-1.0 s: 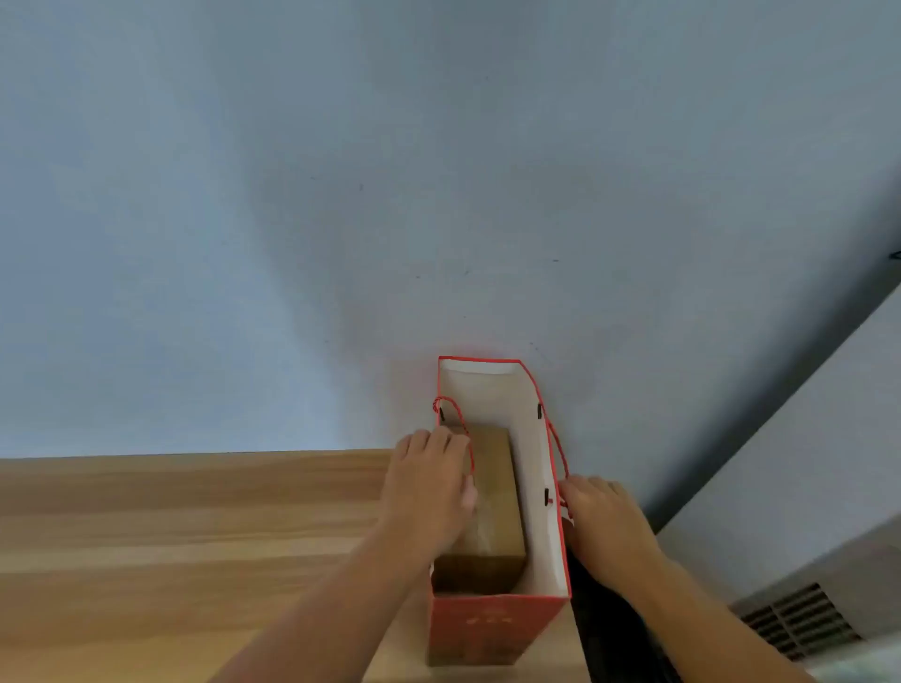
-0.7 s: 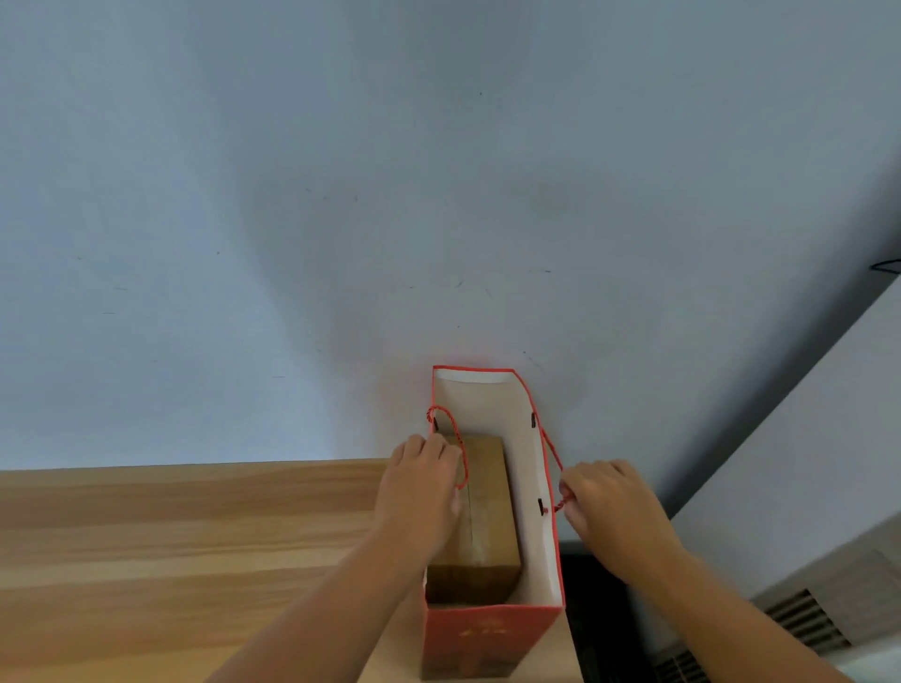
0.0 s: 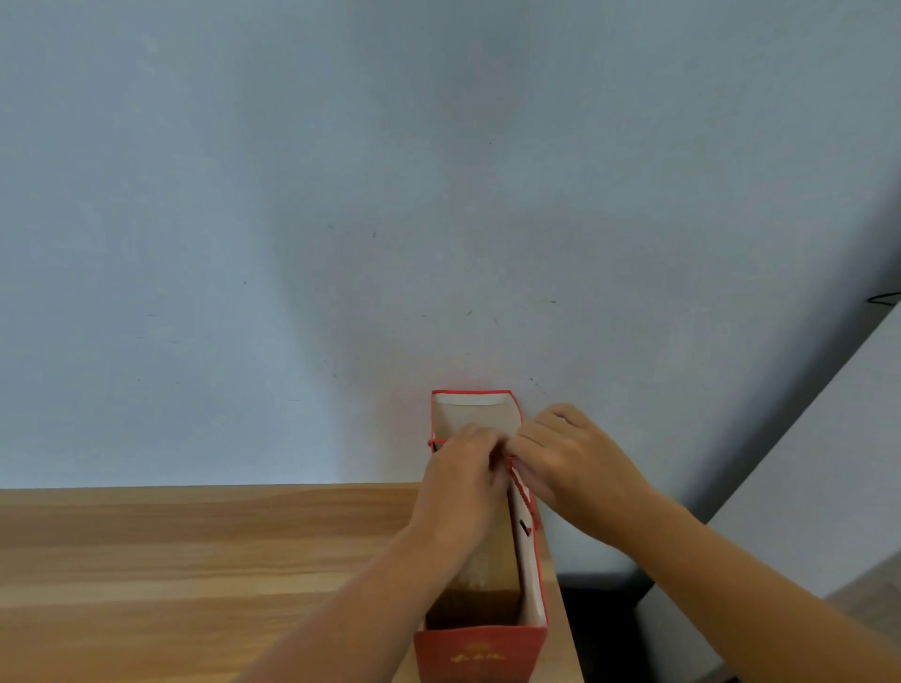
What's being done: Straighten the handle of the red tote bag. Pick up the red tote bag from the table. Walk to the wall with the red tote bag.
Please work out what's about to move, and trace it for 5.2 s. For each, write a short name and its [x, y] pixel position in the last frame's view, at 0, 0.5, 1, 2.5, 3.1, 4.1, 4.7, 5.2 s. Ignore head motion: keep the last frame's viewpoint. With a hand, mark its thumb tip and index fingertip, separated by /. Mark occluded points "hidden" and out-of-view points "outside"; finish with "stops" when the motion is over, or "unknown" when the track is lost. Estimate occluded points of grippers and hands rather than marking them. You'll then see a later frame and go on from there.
red paper tote bag: [484, 552] [487, 561] [443, 590] outside hidden hidden hidden hidden
left hand: [509, 455]/[518, 438] [514, 455]/[522, 418] [478, 456]/[493, 446] outside unknown
right hand: [518, 451]/[516, 458] [509, 456]/[515, 439] [479, 457]/[471, 442] outside unknown

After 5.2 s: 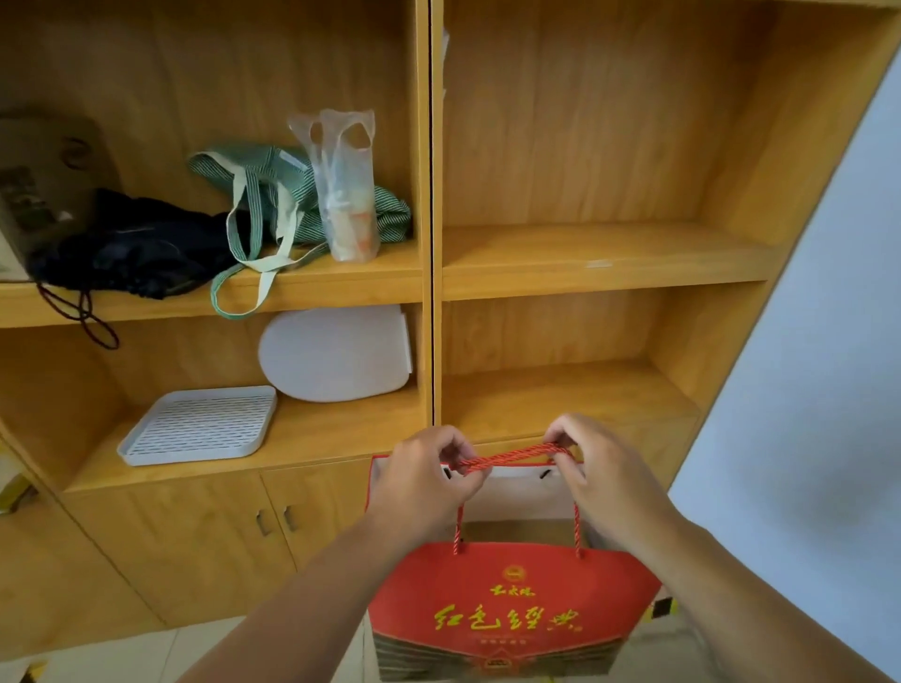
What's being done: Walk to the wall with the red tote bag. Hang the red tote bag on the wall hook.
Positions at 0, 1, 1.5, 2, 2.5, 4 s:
red paper tote bag: [507, 580] [772, 466] [873, 459] outside outside outside
left hand: [488, 467]/[475, 467] [764, 399]/[765, 386] outside/[897, 353] outside outside outside
right hand: [554, 453]/[545, 447] [861, 425]/[857, 422] outside outside outside outside

